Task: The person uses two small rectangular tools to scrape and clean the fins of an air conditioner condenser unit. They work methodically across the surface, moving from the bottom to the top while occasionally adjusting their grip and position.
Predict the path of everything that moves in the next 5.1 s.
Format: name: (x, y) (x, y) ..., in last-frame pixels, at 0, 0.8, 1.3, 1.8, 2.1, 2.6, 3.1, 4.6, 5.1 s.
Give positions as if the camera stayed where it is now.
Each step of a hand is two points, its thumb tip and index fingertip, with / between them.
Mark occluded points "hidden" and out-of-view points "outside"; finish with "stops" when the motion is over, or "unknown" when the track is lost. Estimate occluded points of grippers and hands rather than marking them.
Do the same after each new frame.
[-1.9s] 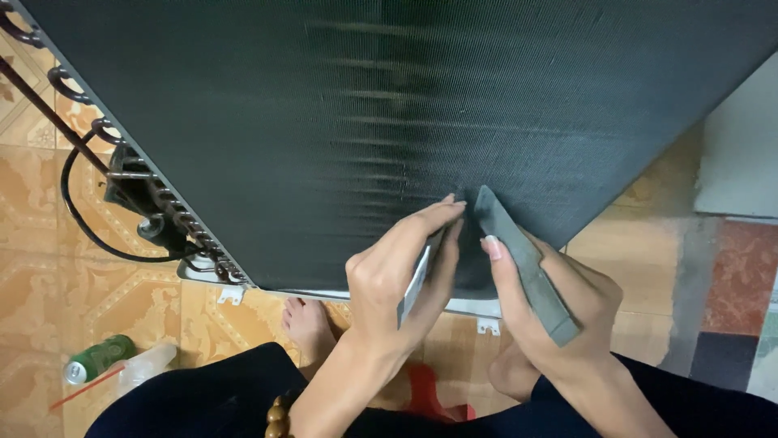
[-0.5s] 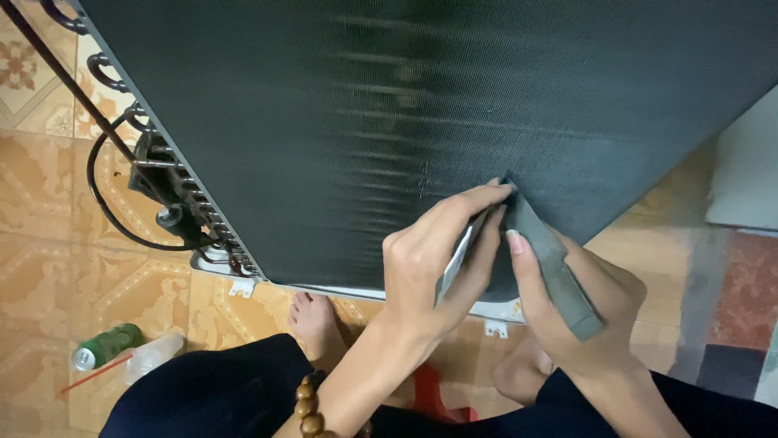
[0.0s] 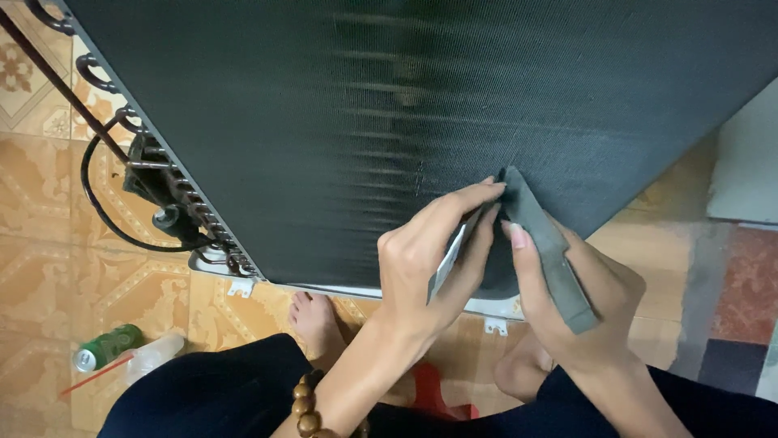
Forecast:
metal scraper with white taped handle: (452, 251) (458, 251) (459, 251) (458, 251) (456, 254) (458, 252) (457, 255) (448, 250) (464, 263)
plain gray metal scraper: (547, 249) (533, 249) (532, 246) (536, 247) (533, 248) (533, 247) (531, 249) (529, 250) (529, 260)
left hand: (489, 221)/(496, 183) (486, 226)/(494, 188) (486, 222)/(493, 186) (486, 225)/(493, 189) (486, 224)/(492, 190) (484, 223)/(490, 191) (487, 228)/(492, 195) (480, 227)/(486, 191) (494, 249)/(505, 209)
right hand: (521, 234)/(531, 216) (510, 237)/(520, 214) (510, 233)/(520, 206) (512, 234)/(523, 219) (508, 235)/(514, 215) (509, 233)/(517, 216) (504, 239)/(514, 217) (507, 243)/(514, 214) (510, 263)/(506, 242)

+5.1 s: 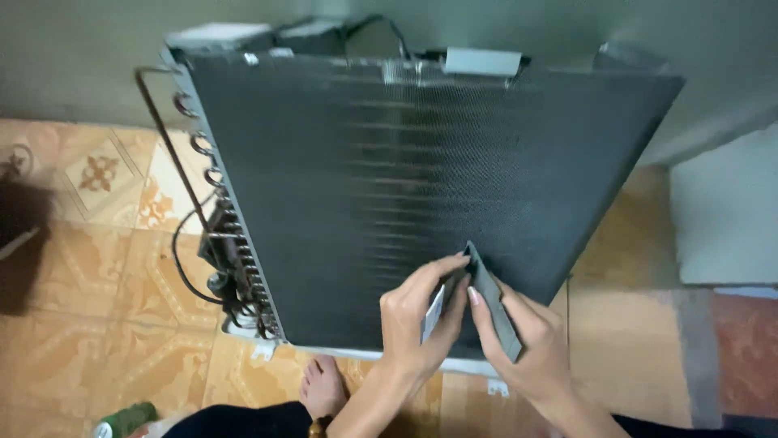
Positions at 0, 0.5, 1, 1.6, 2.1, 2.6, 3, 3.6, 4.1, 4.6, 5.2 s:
metal scraper with white taped handle: (440, 301) (451, 357) (436, 381) outside (500, 194) (499, 227) (496, 218) (496, 118) (454, 80) (338, 78) (408, 119)
plain gray metal scraper: (492, 301) (500, 331) (566, 372) outside (726, 145) (587, 173) (596, 156) (632, 131) outside outside (700, 179)
left hand: (463, 290)/(465, 259) (472, 351)/(475, 316) (459, 395)/(458, 344) outside (482, 218)/(449, 132) (502, 233)/(482, 198) (496, 200)/(496, 202) (528, 99)/(496, 81) (391, 54)/outside (398, 129)/(405, 137) (498, 139)/(465, 75)
right hand: (478, 303)/(474, 288) (496, 345)/(486, 357) (577, 380)/(546, 386) outside (762, 111)/(739, 109) (556, 172)/(555, 164) (567, 151)/(576, 169) (612, 142)/(625, 100) outside outside/(759, 196) (628, 163)/(625, 108)

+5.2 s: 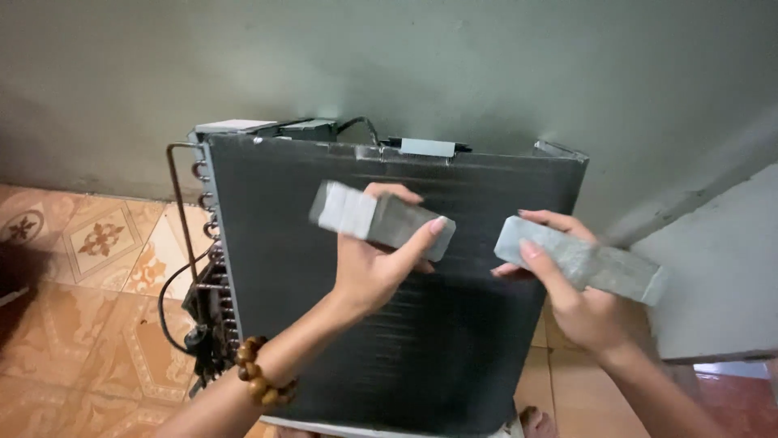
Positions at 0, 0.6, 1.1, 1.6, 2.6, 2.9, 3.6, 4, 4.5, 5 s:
metal scraper with white taped handle: (382, 220) (386, 202) (403, 216) (403, 227) (408, 230) (411, 232) (419, 234) (418, 232) (432, 233) (439, 229)
plain gray metal scraper: (580, 260) (543, 228) (526, 234) (523, 238) (515, 239) (515, 240) (515, 243) (512, 238) (507, 239) (503, 235)
left hand: (435, 232)/(415, 196) (426, 207)/(413, 185) (438, 221)/(421, 192) (437, 229)/(421, 201) (442, 223)/(424, 204) (440, 223)/(427, 207) (443, 220)/(430, 209) (446, 213)/(438, 201) (453, 213)/(449, 191) (449, 218)/(451, 185)
right hand: (533, 250)/(528, 215) (492, 230)/(490, 186) (486, 232)/(485, 188) (480, 234)/(480, 189) (477, 238)/(475, 194) (477, 238)/(476, 194) (476, 238)/(477, 196) (475, 234)/(469, 191) (471, 230)/(464, 189) (469, 222)/(461, 185)

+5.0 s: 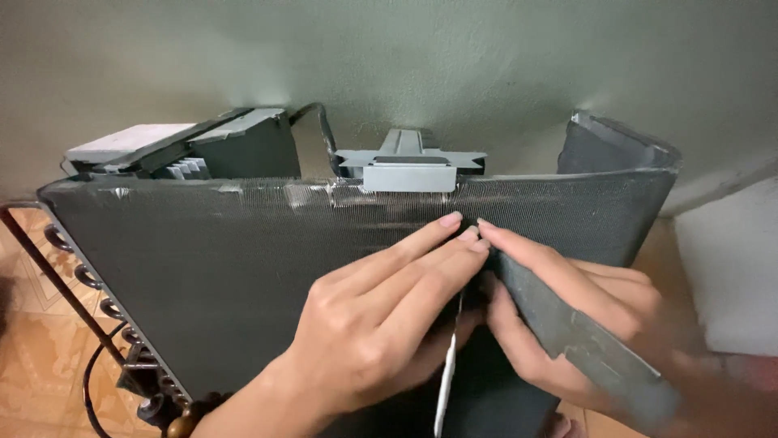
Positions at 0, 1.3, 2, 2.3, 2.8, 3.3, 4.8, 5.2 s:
metal scraper with white taped handle: (455, 333) (439, 321) (442, 326) (442, 325) (448, 328) (406, 327) (437, 328) (443, 336)
plain gray metal scraper: (574, 328) (566, 319) (558, 319) (556, 323) (547, 322) (553, 302) (543, 323) (540, 330)
left hand: (471, 299)/(476, 249) (459, 299)/(457, 234) (465, 303)/(473, 242) (466, 303)/(471, 244) (466, 306)/(468, 239) (432, 306)/(436, 235) (452, 302)/(452, 228) (453, 305)/(454, 230)
right hand: (505, 284)/(491, 226) (504, 288)/(492, 295) (496, 294)/(492, 299) (494, 296)/(490, 301) (490, 302)/(492, 307) (499, 277)/(492, 288) (486, 298)/(482, 304) (483, 299)/(478, 295)

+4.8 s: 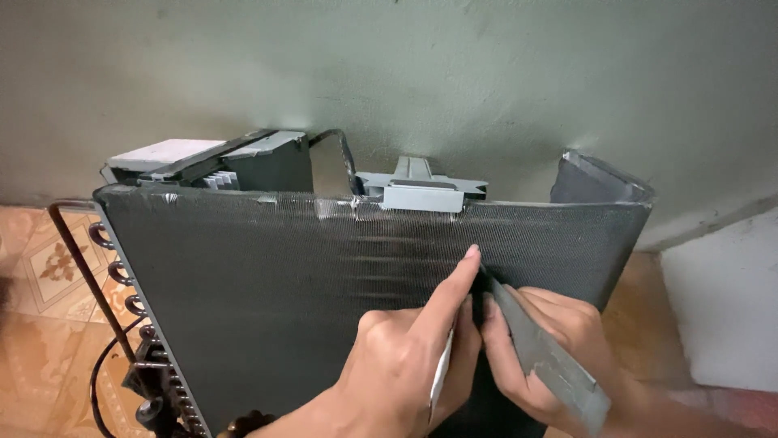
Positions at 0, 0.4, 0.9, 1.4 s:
plain gray metal scraper: (543, 348) (539, 355) (538, 362) (531, 361)

